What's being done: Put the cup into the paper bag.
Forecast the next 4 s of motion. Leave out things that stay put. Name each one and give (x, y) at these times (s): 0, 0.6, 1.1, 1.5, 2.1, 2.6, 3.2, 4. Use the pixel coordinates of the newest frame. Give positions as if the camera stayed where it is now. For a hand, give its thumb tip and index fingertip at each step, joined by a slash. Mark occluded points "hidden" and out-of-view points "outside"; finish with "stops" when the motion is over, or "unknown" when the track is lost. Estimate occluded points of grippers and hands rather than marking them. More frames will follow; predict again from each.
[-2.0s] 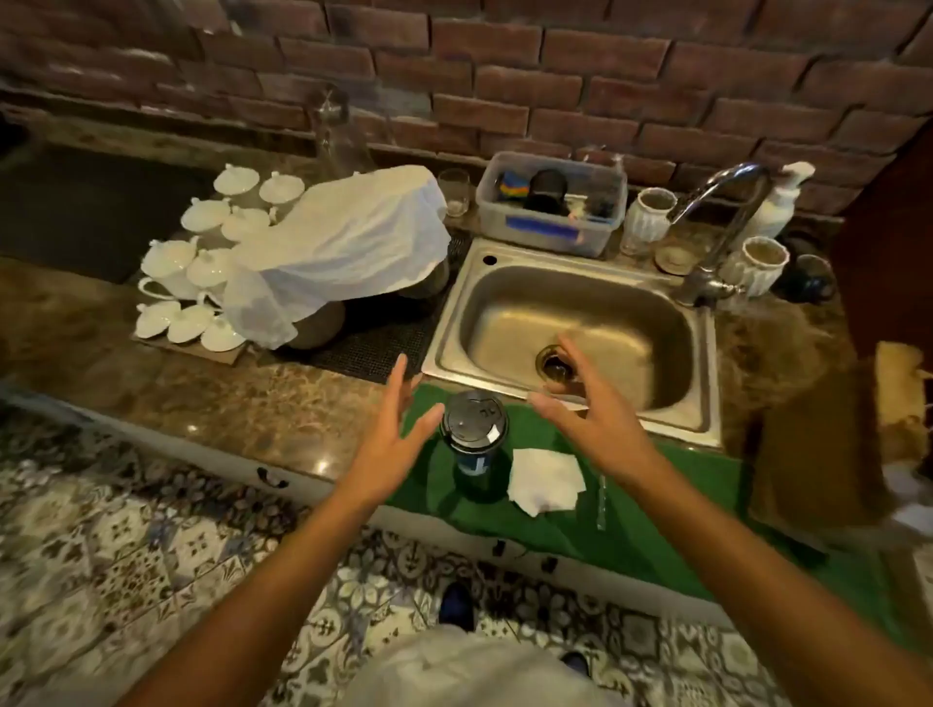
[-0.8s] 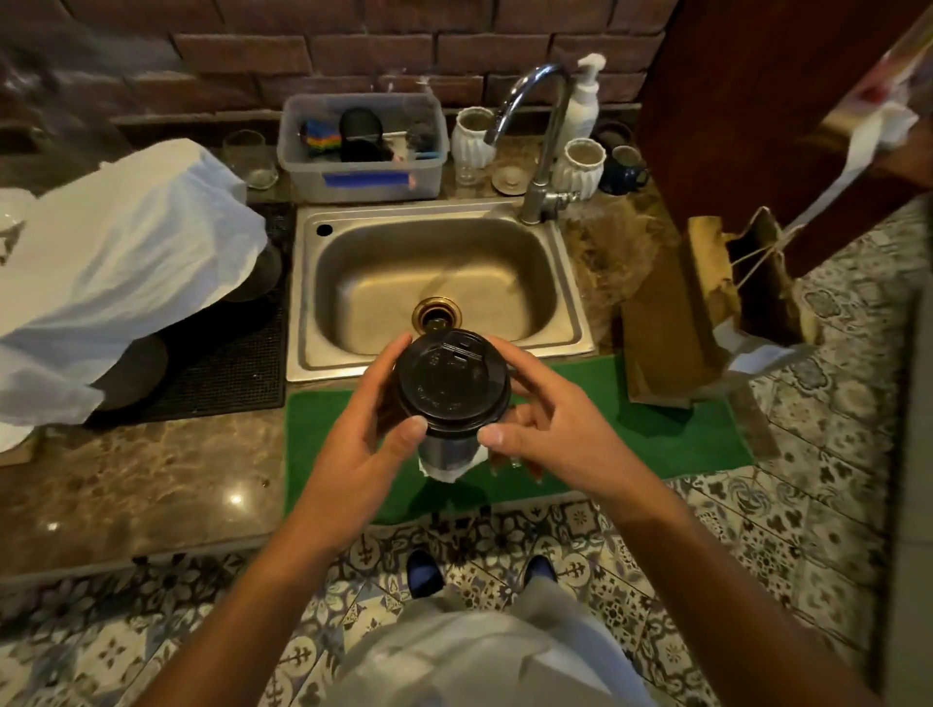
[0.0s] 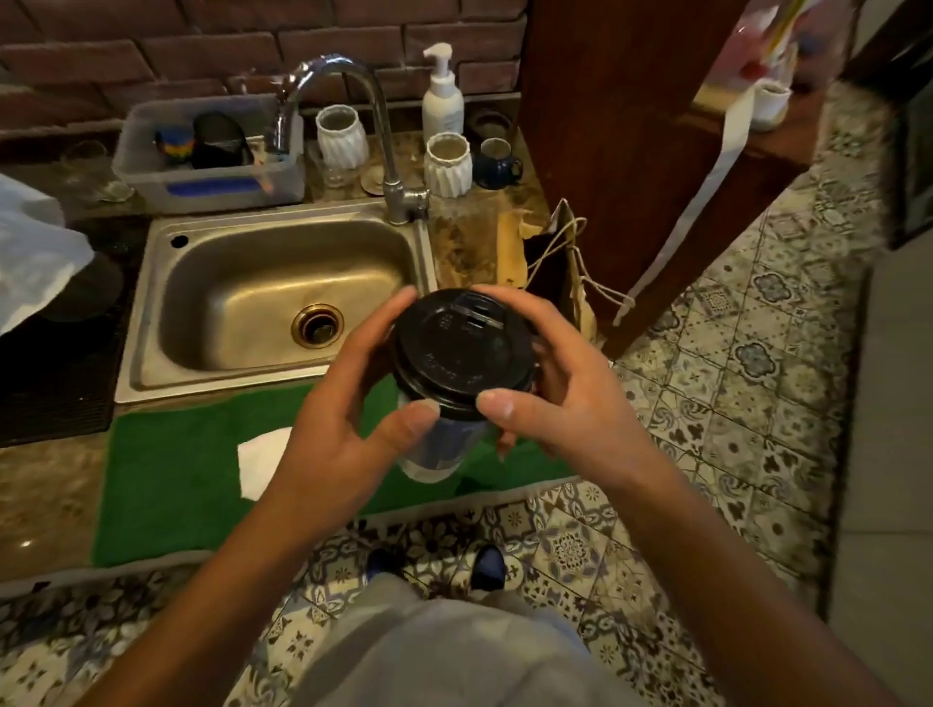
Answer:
blue paper cup with black lid: (456, 376) (681, 222) (655, 202) (595, 213) (540, 263) (520, 277) (514, 274) (523, 271)
brown paper bag: (542, 270) (542, 270) (528, 318) (518, 322) (523, 322) (519, 327) (520, 326) (523, 320)
left hand: (433, 394)/(416, 296) (539, 262)/(492, 188) (514, 288)/(495, 213) (497, 281)/(476, 226) (489, 291)/(473, 232) (489, 299)/(471, 238) (482, 298)/(466, 241) (496, 287)/(462, 240)
right hand: (479, 385)/(482, 290) (792, 189)/(761, 166) (736, 183)/(720, 162) (610, 220)/(640, 162) (535, 296)/(554, 232) (513, 298)/(544, 256) (504, 298)/(526, 244) (520, 244)/(540, 224)

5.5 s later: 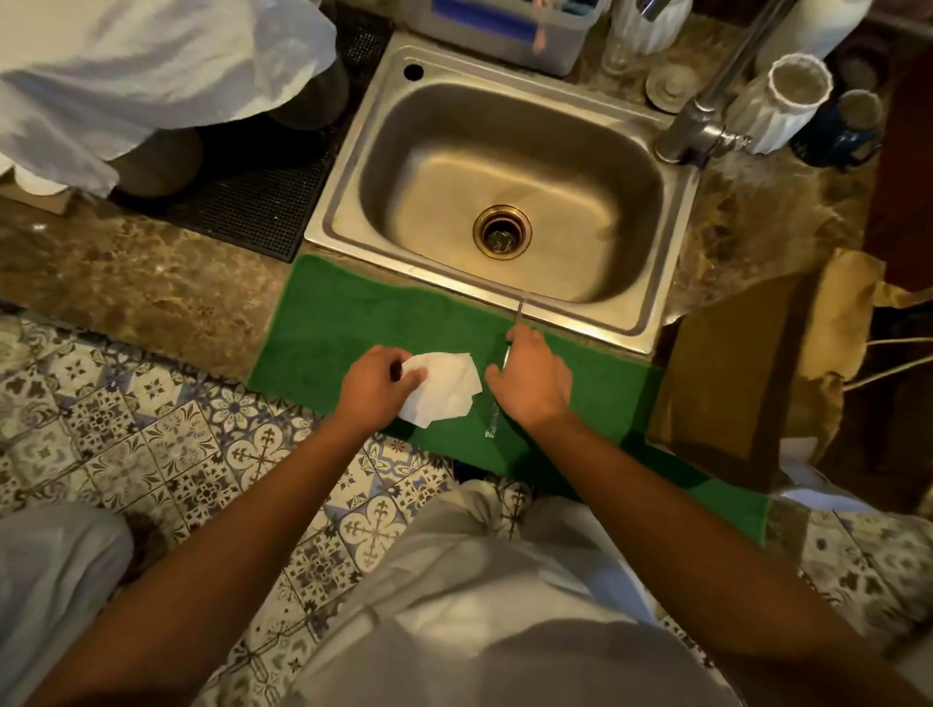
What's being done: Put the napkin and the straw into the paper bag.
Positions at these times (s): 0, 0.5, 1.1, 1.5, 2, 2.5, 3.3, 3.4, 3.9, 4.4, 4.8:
white paper napkin: (439, 386) (435, 354) (760, 304) (868, 327) (831, 323) (809, 317) outside outside outside (903, 433) (812, 431)
wrapped drinking straw: (506, 361) (513, 337) outside outside (872, 351) hidden hidden hidden hidden hidden hidden
brown paper bag: (795, 379) (795, 379) (795, 379) (826, 396) (801, 397) (798, 392) outside outside (890, 443) (855, 420) (873, 425)
left hand: (422, 369)/(411, 367) (418, 340)/(416, 288) (666, 273)/(751, 247) (837, 360)/(815, 278) (813, 375)/(784, 280) (782, 355)/(770, 277) outside outside (861, 400)/(908, 271) (771, 360)/(814, 251) (785, 372)/(833, 262)
right hand: (492, 365)/(509, 339) (509, 360)/(519, 378) outside outside (901, 397)/(909, 380) (873, 391)/(886, 359) outside outside outside (903, 404)/(907, 393) (806, 408)/(806, 409)

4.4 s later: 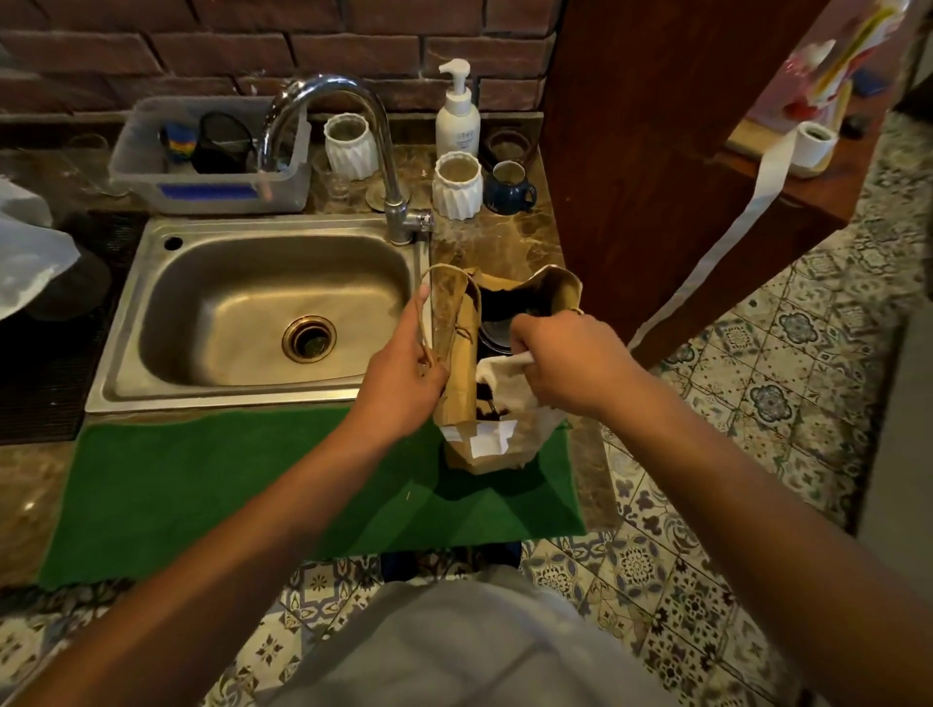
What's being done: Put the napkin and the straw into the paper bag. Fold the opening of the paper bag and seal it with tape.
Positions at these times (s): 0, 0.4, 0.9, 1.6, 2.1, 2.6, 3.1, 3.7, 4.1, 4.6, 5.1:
blue paper cup with black lid: (500, 332) hidden hidden (490, 358) (462, 368) hidden hidden hidden hidden hidden hidden
white paper napkin: (507, 379) (498, 402) (499, 401) hidden hidden hidden hidden hidden hidden hidden hidden
brown paper bag: (500, 382) (500, 381) (487, 375) (461, 383) (423, 376) (416, 370) (411, 367) (419, 376) (429, 405) (432, 425) (443, 434)
left hand: (446, 362)/(422, 279) (454, 367)/(427, 283) (450, 363)/(427, 279) (434, 325)/(465, 283) (398, 322)/(428, 294) (349, 296)/(356, 252) (364, 387)/(349, 291) (367, 350)/(358, 327) (358, 354)/(371, 321) (355, 365)/(377, 361) (364, 380)/(397, 372)
right hand: (532, 357)/(523, 349) (507, 386)/(502, 387) (489, 365)/(487, 355) (520, 368)/(530, 268) (507, 399)/(452, 331) (491, 359)/(495, 330) (493, 344)/(501, 290) (492, 347)/(497, 333) (505, 348)/(498, 323) (517, 364)/(496, 342) (422, 370)/(435, 374)

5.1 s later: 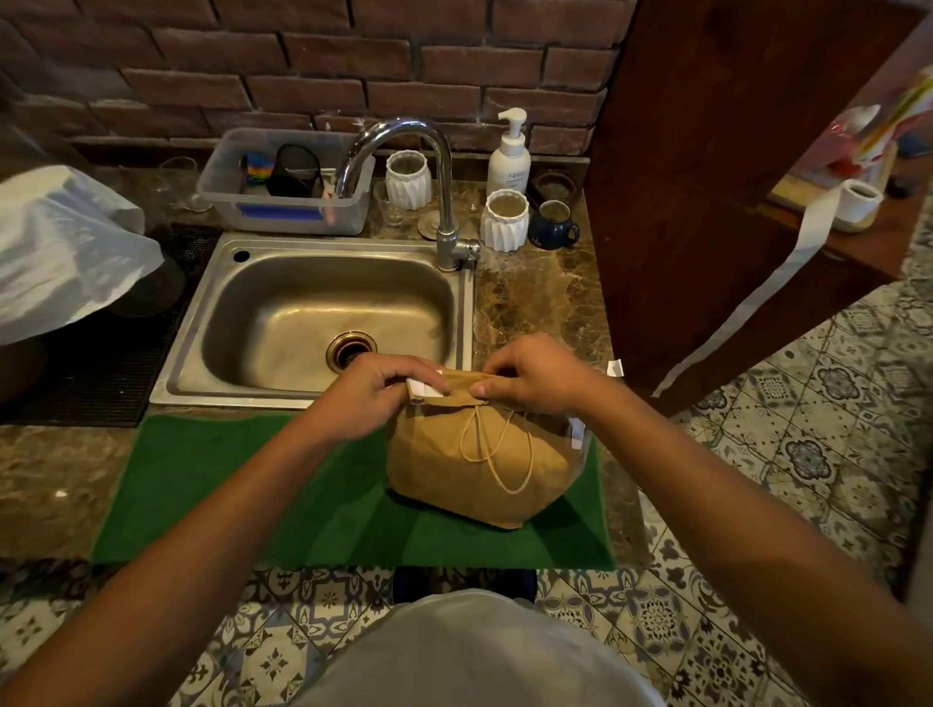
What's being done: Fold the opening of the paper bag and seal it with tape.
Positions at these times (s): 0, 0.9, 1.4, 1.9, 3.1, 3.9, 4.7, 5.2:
brown paper bag: (487, 449) (489, 446) (477, 444) (471, 448) (489, 418) (493, 418) (474, 434) (468, 436)
piece of white tape: (615, 369) (615, 369) (615, 369) (615, 369) hidden (618, 361) (477, 377) (471, 379)
left hand: (414, 392)/(448, 386) (469, 396)/(467, 397) (455, 405)/(460, 405) (448, 406)/(452, 406) (438, 377)/(454, 376) (438, 379)/(453, 381) (432, 378)/(431, 392) (430, 377)/(437, 386)
right hand: (470, 386)/(481, 391) (505, 401)/(508, 401) (500, 393)/(504, 402) (491, 396)/(498, 398) (577, 336)/(573, 333) (630, 361)/(628, 369) (477, 373)/(479, 368) (468, 372)/(474, 363)

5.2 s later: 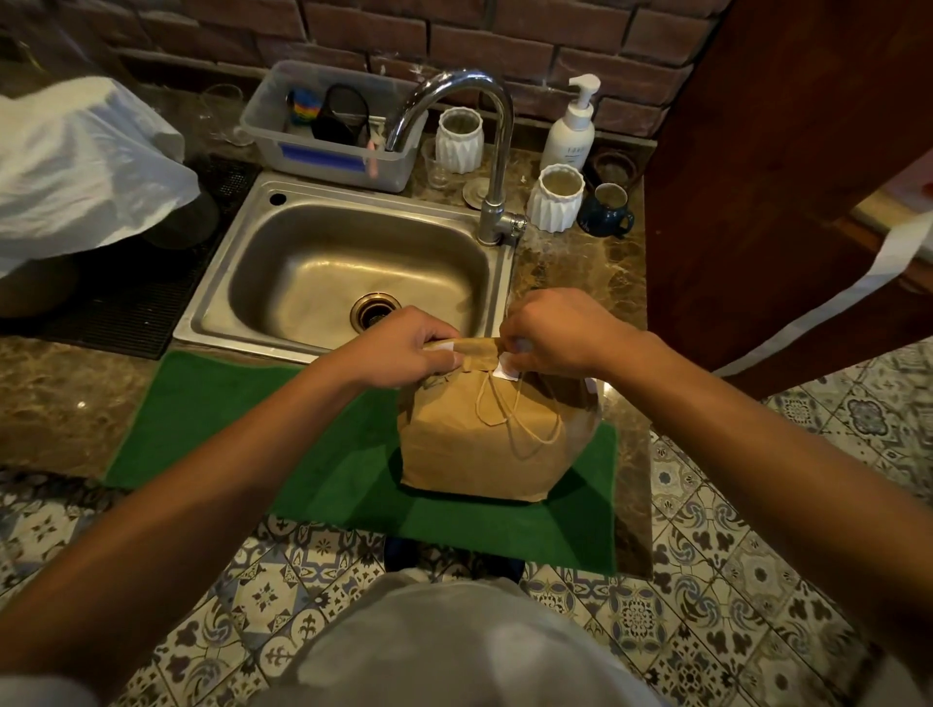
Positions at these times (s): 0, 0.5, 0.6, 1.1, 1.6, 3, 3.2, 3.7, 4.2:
piece of white tape: (506, 369) (507, 373) (505, 374) (502, 380) (501, 381) (506, 379) (502, 379) (503, 388) (501, 376)
left hand: (460, 359)/(466, 368) (487, 356)/(478, 365) (486, 357)/(479, 367) (496, 375)/(480, 377) (492, 363)/(482, 369) (500, 366)/(491, 373) (498, 386)/(471, 381) (493, 389)/(473, 391) (487, 381)/(464, 384)
right hand: (501, 359)/(507, 351) (499, 363)/(494, 351) (497, 365)/(495, 355) (492, 367)/(498, 358) (490, 363)/(518, 357) (499, 402)/(516, 385) (498, 398)/(505, 381) (491, 376)/(504, 374) (500, 385)/(514, 378)

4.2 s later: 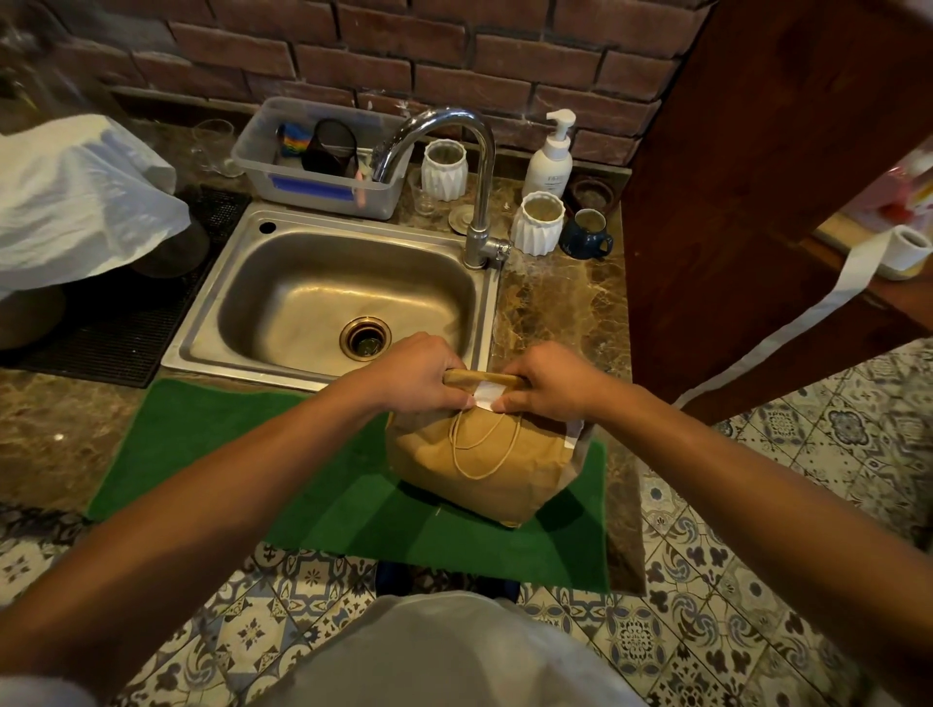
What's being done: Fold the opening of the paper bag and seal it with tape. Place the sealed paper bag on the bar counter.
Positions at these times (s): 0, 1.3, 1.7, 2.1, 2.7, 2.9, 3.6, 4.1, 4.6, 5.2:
brown paper bag: (487, 452) (490, 456) (490, 453) (491, 453) (493, 453) (498, 452) (498, 453) (504, 441) (577, 432) outside
piece of white tape: (488, 395) (481, 403) (487, 398) (489, 398) (489, 400) (495, 399) (498, 396) (501, 390) (583, 378) outside
left hand: (475, 401)/(453, 404) (471, 408)/(456, 410) (471, 407)/(457, 407) (471, 407)/(456, 406) (483, 395)/(463, 401) (486, 394)/(462, 401) (491, 394)/(469, 401) (431, 388)/(438, 365) (500, 354)/(508, 360) (927, 593)/outside
right hand: (488, 404)/(501, 397) (473, 401)/(489, 400) (482, 403)/(497, 393) (492, 402)/(514, 404) (487, 386)/(491, 387) (484, 375)/(485, 375) (515, 384)/(521, 383) (581, 392)/(583, 383) (690, 397)/(677, 411) outside

